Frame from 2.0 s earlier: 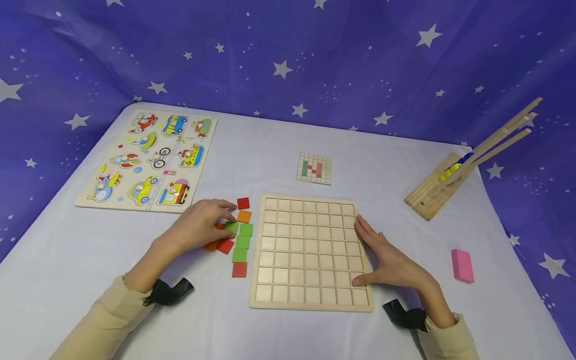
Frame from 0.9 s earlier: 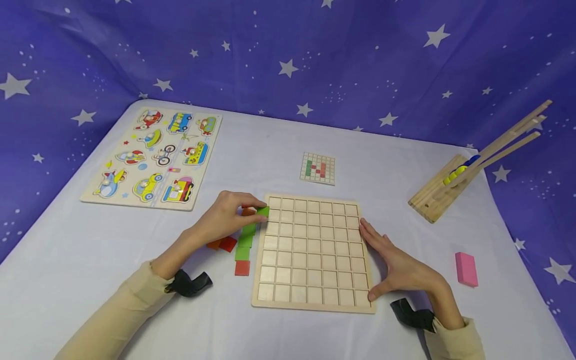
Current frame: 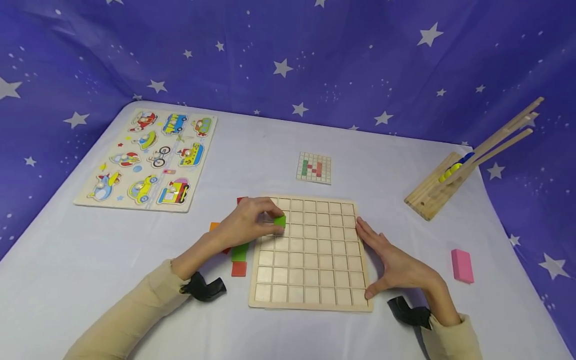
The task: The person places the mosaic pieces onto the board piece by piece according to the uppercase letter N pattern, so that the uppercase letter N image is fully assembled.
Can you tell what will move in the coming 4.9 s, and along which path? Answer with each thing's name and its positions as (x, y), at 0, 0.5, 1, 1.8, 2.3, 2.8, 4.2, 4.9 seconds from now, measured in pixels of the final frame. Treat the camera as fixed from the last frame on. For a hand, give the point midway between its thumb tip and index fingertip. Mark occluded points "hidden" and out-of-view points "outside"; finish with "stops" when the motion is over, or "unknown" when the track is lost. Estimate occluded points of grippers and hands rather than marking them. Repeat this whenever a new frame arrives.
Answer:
left hand: (281, 227) (286, 231) (285, 231) (284, 234) (278, 229) (280, 231) (244, 227) (244, 230)

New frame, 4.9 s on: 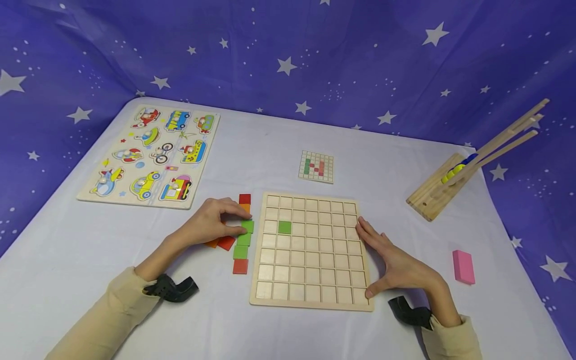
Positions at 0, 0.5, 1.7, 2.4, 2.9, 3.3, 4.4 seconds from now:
green square tile: (248, 227) (247, 230) (254, 227) (283, 240) stops
left hand: (246, 228) (246, 229) (251, 228) (281, 241) (282, 242) (282, 242) (260, 230)

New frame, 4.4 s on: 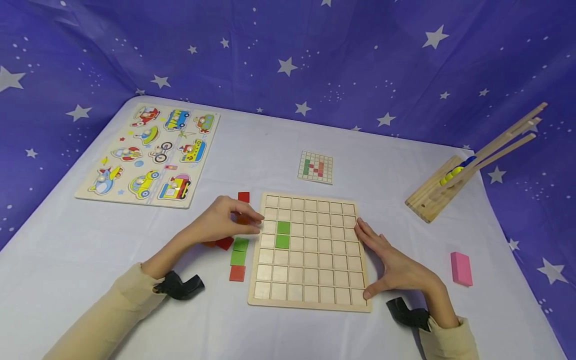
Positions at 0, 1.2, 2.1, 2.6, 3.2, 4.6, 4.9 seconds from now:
green square tile: (241, 245) (243, 247) (280, 251) (282, 255) stops
left hand: (259, 230) (240, 250) (277, 252) (280, 257) (281, 260) (240, 259) (239, 264)

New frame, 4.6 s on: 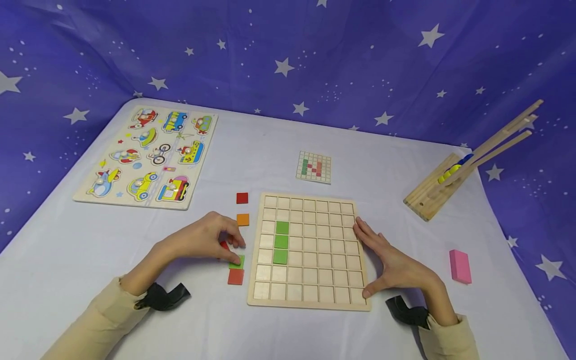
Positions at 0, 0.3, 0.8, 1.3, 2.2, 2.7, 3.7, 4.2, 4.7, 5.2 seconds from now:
green square tile: (238, 262) (238, 261) (238, 264) (238, 263) (277, 260) (281, 268) (279, 273) stops
left hand: (238, 259) (237, 265) (238, 267) (240, 267) (277, 263) (282, 273) (274, 255) (244, 203) stops

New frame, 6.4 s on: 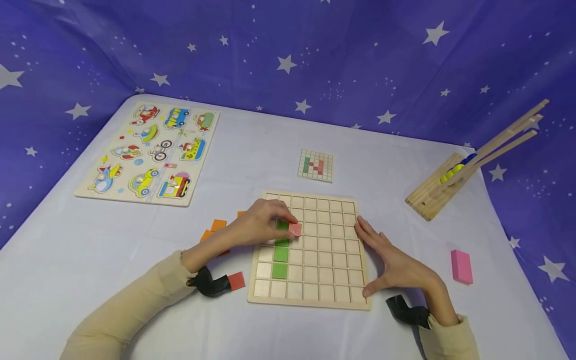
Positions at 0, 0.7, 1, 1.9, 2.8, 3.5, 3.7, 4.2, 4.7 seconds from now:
red square tile: (295, 230) (298, 241) stops
red square tile: (220, 248) (220, 248) (220, 248) (220, 248) (220, 248) (219, 252) (221, 249) (231, 238) (236, 233)
left hand: (294, 234) (297, 246) (297, 247) (295, 247) (240, 237) (221, 257) (221, 254) (230, 243) (237, 238)

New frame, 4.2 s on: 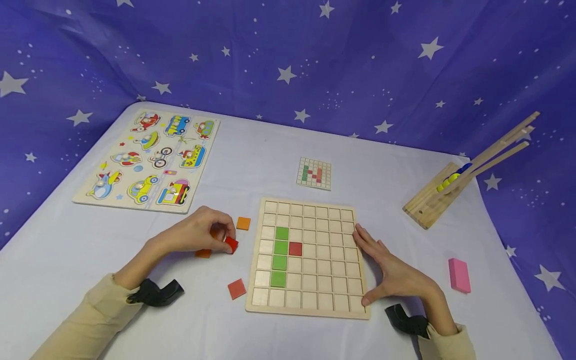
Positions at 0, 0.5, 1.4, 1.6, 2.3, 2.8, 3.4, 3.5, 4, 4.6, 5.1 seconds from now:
red square tile: (230, 244) (235, 239) (290, 241) (301, 245) (311, 262) stops
left hand: (230, 249) (236, 244) (291, 243) (299, 246) (311, 263) (311, 264) (308, 266) (307, 265) (301, 250) (251, 248) (238, 275)

